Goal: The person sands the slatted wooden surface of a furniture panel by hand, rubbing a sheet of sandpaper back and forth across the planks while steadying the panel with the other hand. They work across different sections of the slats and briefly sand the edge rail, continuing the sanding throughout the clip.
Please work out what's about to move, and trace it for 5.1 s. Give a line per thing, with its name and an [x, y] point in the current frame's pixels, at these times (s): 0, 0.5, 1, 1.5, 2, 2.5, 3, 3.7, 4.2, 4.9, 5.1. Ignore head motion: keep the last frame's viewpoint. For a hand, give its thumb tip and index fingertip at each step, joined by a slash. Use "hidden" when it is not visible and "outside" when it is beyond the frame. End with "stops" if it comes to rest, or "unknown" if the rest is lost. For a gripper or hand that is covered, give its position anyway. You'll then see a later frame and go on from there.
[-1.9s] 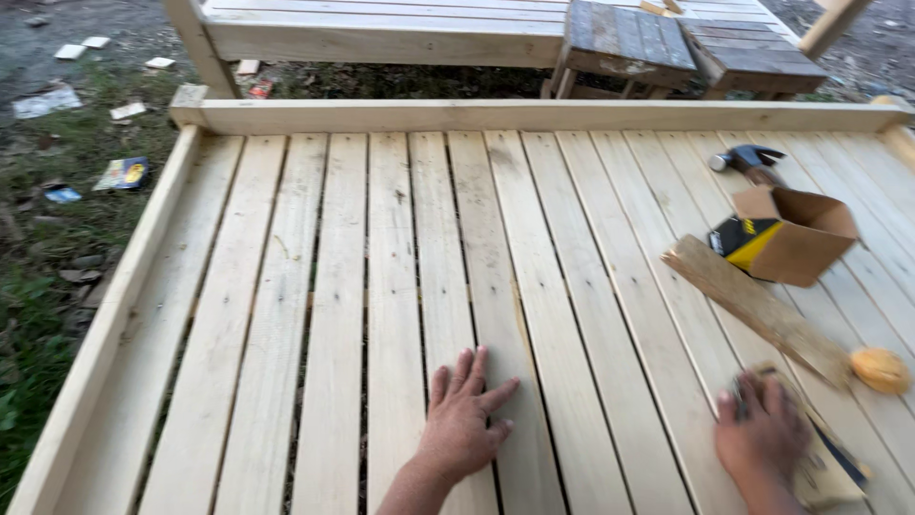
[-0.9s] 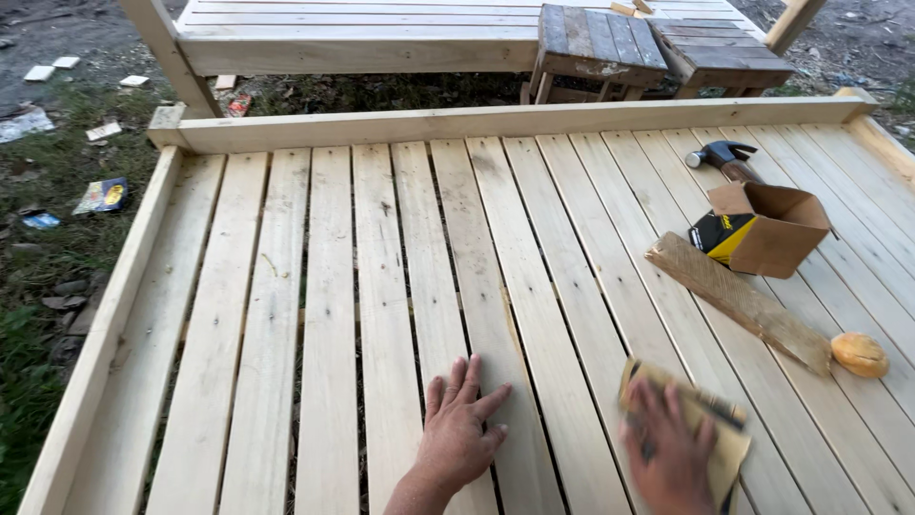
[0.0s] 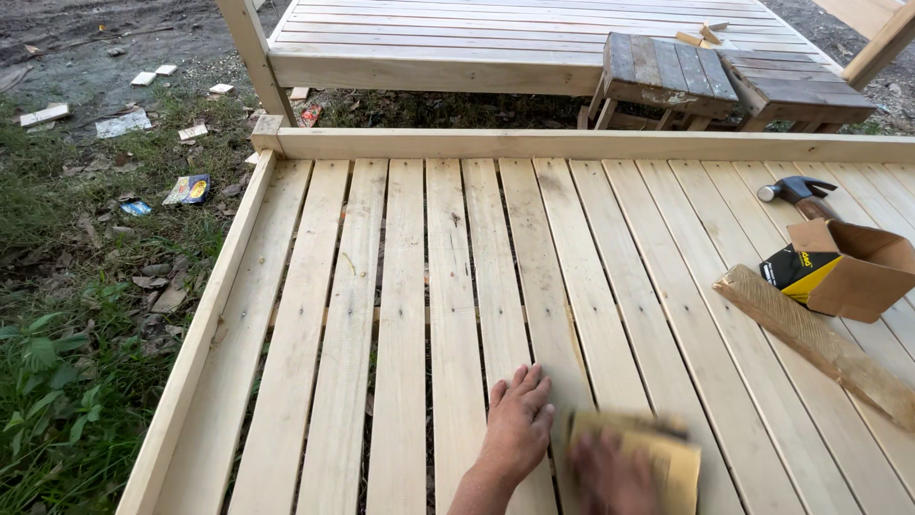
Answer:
folded tan and black sandpaper sheets: [643, 461] [562, 424] [505, 363] [524, 374] [483, 381] [476, 424] [423, 386] outside outside outside [168, 465]
left hand: [549, 409]/[547, 378] [421, 382]/[410, 341] [360, 370]/[339, 331] [363, 366]/[344, 328] [368, 365]/[349, 328] [368, 363]/[350, 325] [360, 341]/[357, 315] outside/[211, 507] outside/[223, 489] outside [170, 490]/[207, 501]
right hand: [568, 448]/[564, 411] [503, 418]/[499, 384] [449, 380]/[446, 345] [465, 379]/[469, 349] [430, 399]/[425, 363] [424, 448]/[408, 408] [438, 366]/[420, 373] [377, 416]/[377, 373] [384, 432]/[386, 377] [358, 414]/[382, 366] [253, 451]/[264, 420]

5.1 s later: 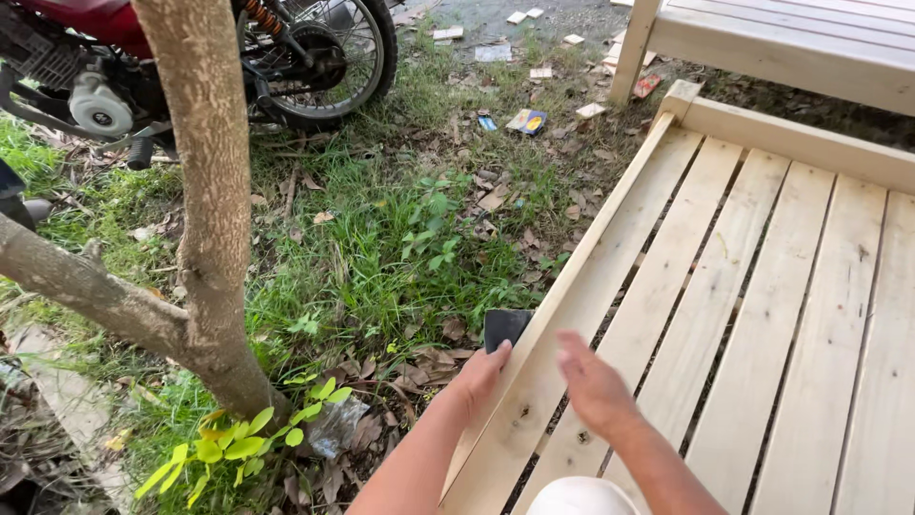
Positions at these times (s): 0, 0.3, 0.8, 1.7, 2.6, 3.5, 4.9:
folded tan and black sandpaper sheets: [506, 329] [399, 508] [407, 494] [491, 391] outside [441, 433] [466, 373]
left hand: [510, 347]/[511, 368] [440, 460]/[441, 476] [444, 446]/[449, 447] [495, 417]/[502, 381] outside [438, 461]/[450, 490] [486, 425]/[493, 415]
right hand: [566, 356]/[570, 338] [524, 358]/[524, 343] [579, 357]/[579, 345] [494, 357]/[480, 346] [427, 446]/[413, 429] [442, 449]/[429, 439] [551, 382]/[521, 373]

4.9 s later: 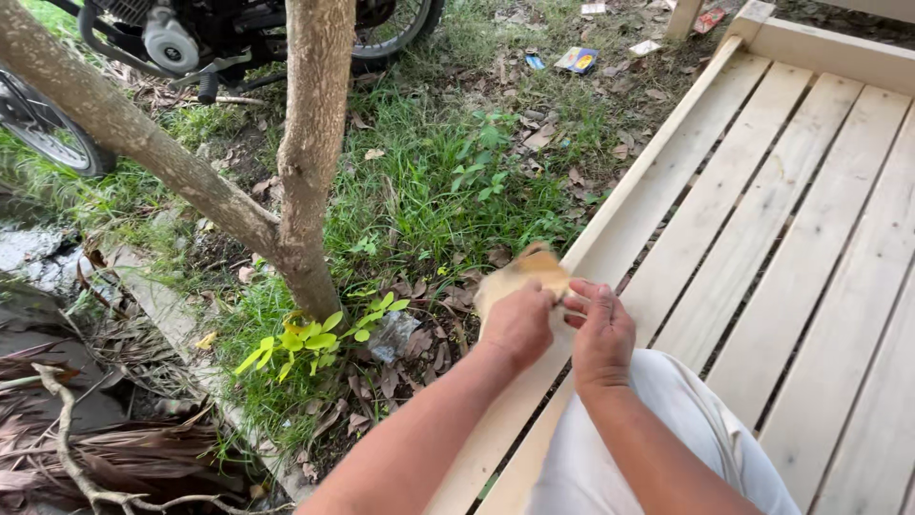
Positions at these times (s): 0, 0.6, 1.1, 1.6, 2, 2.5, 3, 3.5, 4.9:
folded tan and black sandpaper sheets: [520, 283] [507, 327] [373, 495] [545, 284] [513, 302] [522, 292] [611, 178] [585, 270] [660, 187]
left hand: [538, 328]/[544, 321] [538, 367]/[547, 353] [412, 486]/[419, 469] [580, 312]/[593, 298] [563, 331]/[576, 305] [571, 306]/[573, 294] [635, 210]/[643, 193] [599, 296]/[612, 266] [666, 216]/[684, 186]
right hand: [604, 286]/[573, 283] [576, 285]/[554, 290] [553, 291]/[532, 297] [720, 288]/[708, 285] [757, 310]/[759, 282] [778, 288]/[776, 286] [777, 285]/[778, 280] [771, 282]/[772, 278] [731, 238]/[750, 208]

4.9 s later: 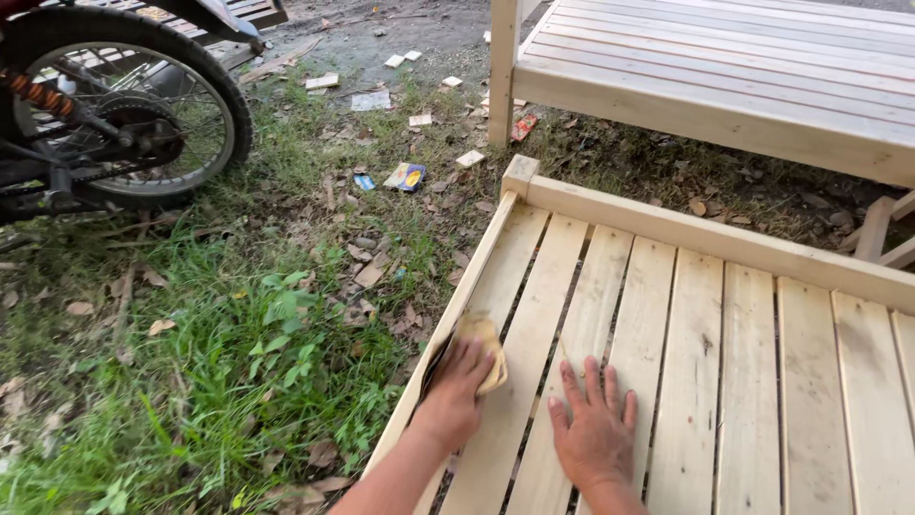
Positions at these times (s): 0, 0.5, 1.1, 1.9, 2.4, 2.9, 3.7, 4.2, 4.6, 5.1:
folded tan and black sandpaper sheets: [469, 355] [435, 426] [455, 384] [480, 321] [510, 308] [518, 253] [464, 279] [383, 431] [419, 379] [438, 330]
left hand: [481, 390]/[494, 350] [474, 450]/[489, 405] [490, 416]/[502, 371] [513, 338]/[517, 298] [535, 333]/[552, 291] [547, 274]/[560, 239] [478, 310]/[495, 277] [413, 449]/[428, 414] [435, 411]/[448, 366] [467, 363]/[474, 320]
right hand: [554, 400]/[566, 359] [559, 378]/[574, 341] [564, 368]/[576, 335] [562, 374]/[576, 335] [565, 374]/[577, 336] [564, 369]/[578, 331] [566, 368]/[581, 332] [569, 363]/[582, 329] [574, 378]/[582, 343] [499, 404]/[503, 377]

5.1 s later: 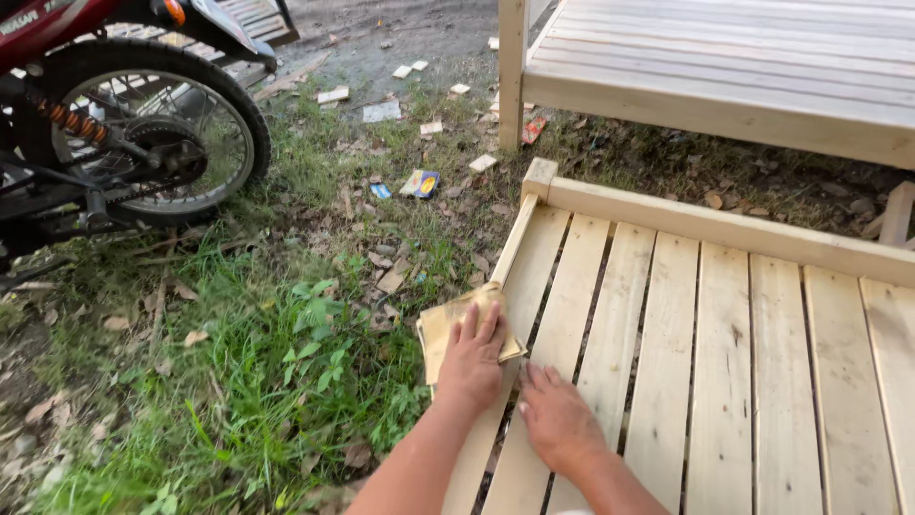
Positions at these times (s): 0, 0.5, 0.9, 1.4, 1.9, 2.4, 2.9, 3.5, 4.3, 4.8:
folded tan and black sandpaper sheets: [466, 332] [424, 434] outside [438, 386] [425, 425] [434, 417] [498, 262] [506, 243] [517, 259] [522, 246]
left hand: [497, 363]/[501, 321] [445, 481]/[459, 428] outside/[427, 505] [459, 433]/[473, 387] [445, 470]/[463, 421] [454, 446]/[478, 391] [516, 286]/[529, 249] [534, 250]/[528, 209] [513, 281]/[508, 239] [514, 270]/[512, 227]
right hand: [528, 403]/[530, 376] [486, 400]/[489, 381] [486, 400]/[487, 380] [496, 403]/[499, 386] [477, 404]/[480, 388] [551, 360]/[558, 335] [567, 364]/[580, 329] [564, 340]/[585, 304] stops

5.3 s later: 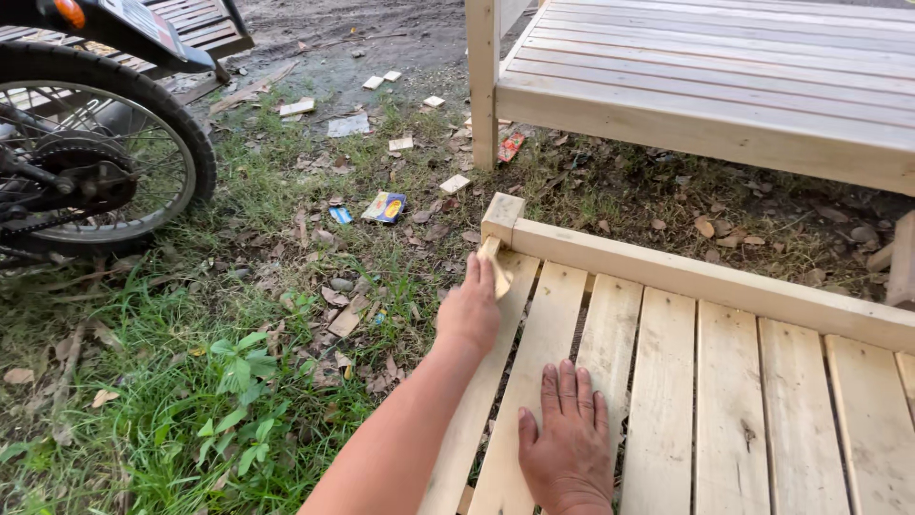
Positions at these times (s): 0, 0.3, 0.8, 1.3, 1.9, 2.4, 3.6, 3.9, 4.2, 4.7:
folded tan and black sandpaper sheets: [493, 275] [478, 307] [453, 334] [463, 394] [466, 385] [442, 422] [468, 335] [419, 448] [464, 333] [466, 465]
left hand: [479, 307]/[480, 258] [469, 336]/[478, 282] [467, 349]/[479, 299] [529, 412]/[514, 365] [522, 401]/[516, 350] [494, 434]/[500, 418] [513, 352]/[517, 346] [477, 463]/[487, 439] [510, 340]/[516, 334] [514, 502]/[529, 486]
right hand: [526, 408]/[553, 360] [525, 408]/[553, 361] [525, 408]/[553, 360] [539, 412]/[555, 365] [541, 409]/[554, 366] [537, 405]/[552, 369] [616, 466]/[623, 420] [615, 465]/[620, 417] [612, 464]/[615, 415] [608, 462]/[614, 417]

